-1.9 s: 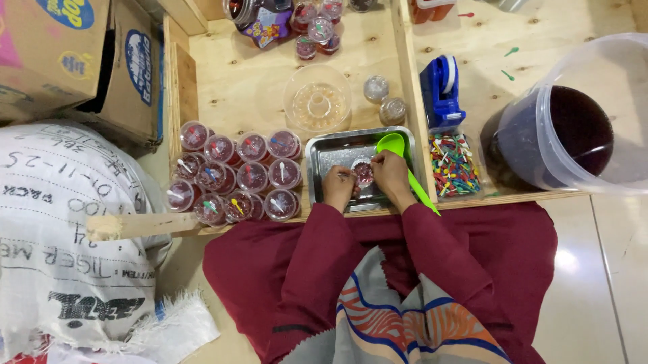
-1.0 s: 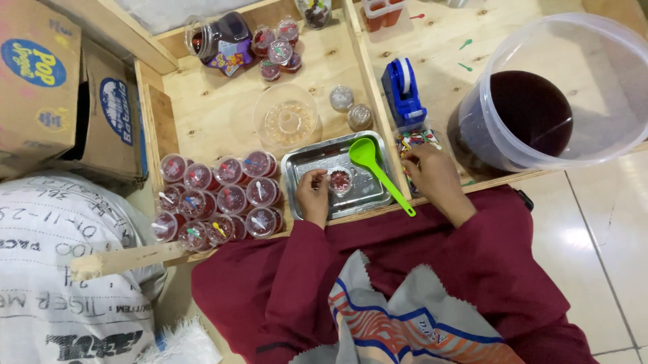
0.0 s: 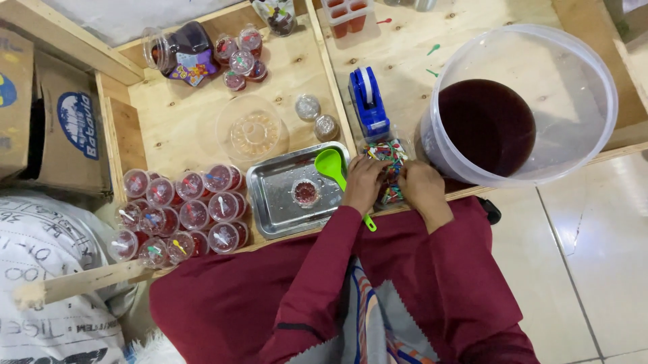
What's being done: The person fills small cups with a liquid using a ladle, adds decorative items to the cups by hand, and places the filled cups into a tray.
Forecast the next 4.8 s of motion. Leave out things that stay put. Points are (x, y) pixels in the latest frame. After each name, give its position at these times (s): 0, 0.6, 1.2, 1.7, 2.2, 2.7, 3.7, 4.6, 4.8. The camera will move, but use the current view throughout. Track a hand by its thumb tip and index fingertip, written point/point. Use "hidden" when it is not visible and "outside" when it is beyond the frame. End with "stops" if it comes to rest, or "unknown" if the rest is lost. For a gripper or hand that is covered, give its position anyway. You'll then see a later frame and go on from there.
tiny red plastic spoon: hidden (390, 166) (382, 165) (299, 190) stops
left hand: (382, 173)/(391, 161) (388, 173)/(382, 168) (381, 176)/(378, 166) (282, 214)/(276, 198) (294, 213)/(295, 201) (294, 214)/(294, 202) (360, 163)/(357, 137) (360, 159)/(361, 133) (356, 152)/(366, 131)
right hand: (400, 177)/(403, 176) (391, 170)/(393, 164) (388, 167)/(388, 161) (296, 188)/(295, 187) (293, 188)/(292, 187) (292, 185)/(292, 183) (369, 126)/(376, 120) (373, 132)/(373, 135) (373, 133)/(373, 139)

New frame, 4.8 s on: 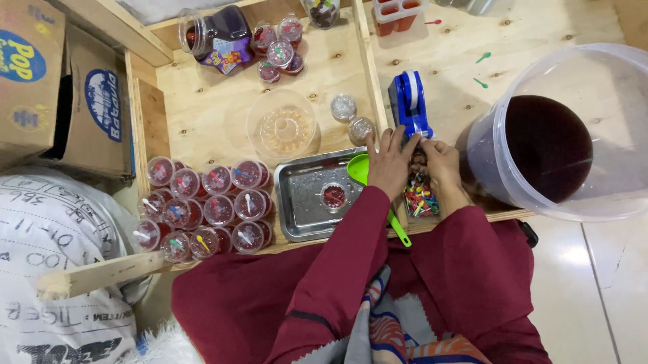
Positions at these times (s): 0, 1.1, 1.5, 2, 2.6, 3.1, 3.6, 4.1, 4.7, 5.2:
strip of clear tape: (418, 139) (412, 152) (374, 180) (317, 201) (327, 199) (335, 197) hidden hidden hidden hidden
left hand: (405, 158)/(418, 137) (406, 155)/(407, 144) (370, 186)/(368, 182) (310, 204)/(309, 202) (314, 204)/(307, 195) (332, 202)/(323, 189) (340, 205)/(327, 189) (339, 206)/(327, 191) (337, 206)/(327, 191) (335, 201)/(329, 189)
right hand: (422, 139)/(420, 145) (420, 153)/(417, 155) (378, 179)/(380, 177) (326, 200)/(328, 197) (339, 193)/(342, 191) (344, 200)/(347, 195) (344, 198)/(348, 193) (342, 198)/(346, 189) (342, 198)/(345, 188) (342, 190)/(340, 186)

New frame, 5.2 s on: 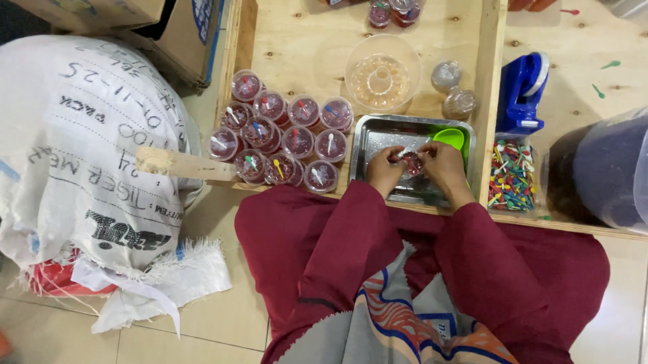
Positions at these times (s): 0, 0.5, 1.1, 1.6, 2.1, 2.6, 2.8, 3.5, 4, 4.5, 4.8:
small lidded cup of red liquid: (410, 163) (409, 164) (333, 140) (300, 136) (293, 136) stops
tiny red plastic spoon: (410, 162) (408, 164) (330, 139) (296, 135) (288, 136) stops
left hand: (407, 164)/(403, 150) (396, 160)/(399, 148) (273, 155)/(262, 135) (281, 160)/(267, 142) (284, 162)/(268, 145) (281, 155)/(267, 143) (282, 151)/(273, 137) (428, 151)/(425, 120) (445, 134)/(445, 98) (445, 134)/(442, 94) (450, 136)/(442, 95)
right hand: (421, 154)/(419, 150) (415, 158)/(416, 153) (333, 132)/(335, 126) (298, 131)/(302, 125) (290, 134)/(291, 128) (303, 138)/(301, 131) (331, 148)/(328, 139) (474, 132)/(477, 112) (459, 103)/(454, 94) (452, 118)/(454, 100) (455, 118)/(452, 100)

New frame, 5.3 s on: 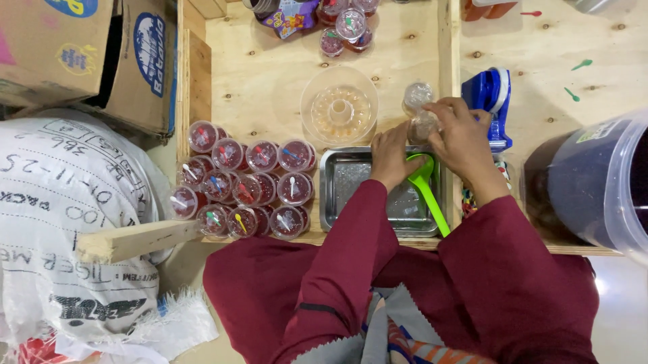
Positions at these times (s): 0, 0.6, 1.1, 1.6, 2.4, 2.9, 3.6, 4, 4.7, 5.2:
green plastic ladle: (427, 192) (427, 192) (427, 192) (433, 199) outside outside (632, 213) outside outside outside
small clear cup with hinged lid: (424, 125) (422, 196) (370, 224) (374, 224) (442, 222) outside outside outside outside outside
left hand: (424, 161)/(410, 122) (407, 192)/(422, 173) (351, 214)/(368, 200) (356, 218)/(363, 197) (443, 226)/(441, 196) outside outside outside outside outside
right hand: (435, 132)/(426, 108) (441, 199)/(431, 177) (441, 260)/(455, 237) (450, 235)/(451, 221) outside outside outside outside outside outside

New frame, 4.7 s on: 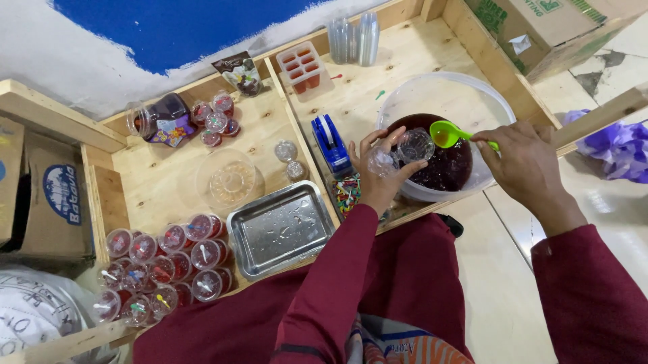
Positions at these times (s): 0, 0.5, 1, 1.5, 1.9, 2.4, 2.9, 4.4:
green plastic ladle: (462, 135) (476, 144) (514, 136) (486, 150) (465, 158) (471, 140) (467, 144) (478, 144)
right hand: (477, 144)/(475, 140) (506, 131)/(494, 137) (583, 131)/(551, 135) (543, 160)/(519, 160) (500, 189)/(490, 188) (490, 153)/(486, 155) (491, 138)/(483, 141) (507, 174)/(500, 174)

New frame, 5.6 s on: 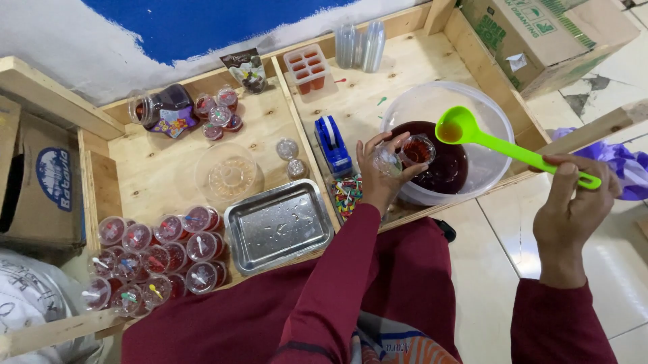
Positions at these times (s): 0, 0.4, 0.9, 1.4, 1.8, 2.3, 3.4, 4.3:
green plastic ladle: (508, 150) (473, 162) (483, 147) (460, 157) (483, 155) (502, 151) (487, 156) (483, 168)
right hand: (574, 166)/(547, 165) (516, 193)/(502, 192) (520, 188)/(507, 186) (471, 163)/(471, 159) (522, 155)/(506, 154) (568, 164)/(544, 162) (529, 210)/(519, 199) (551, 192)/(526, 185)

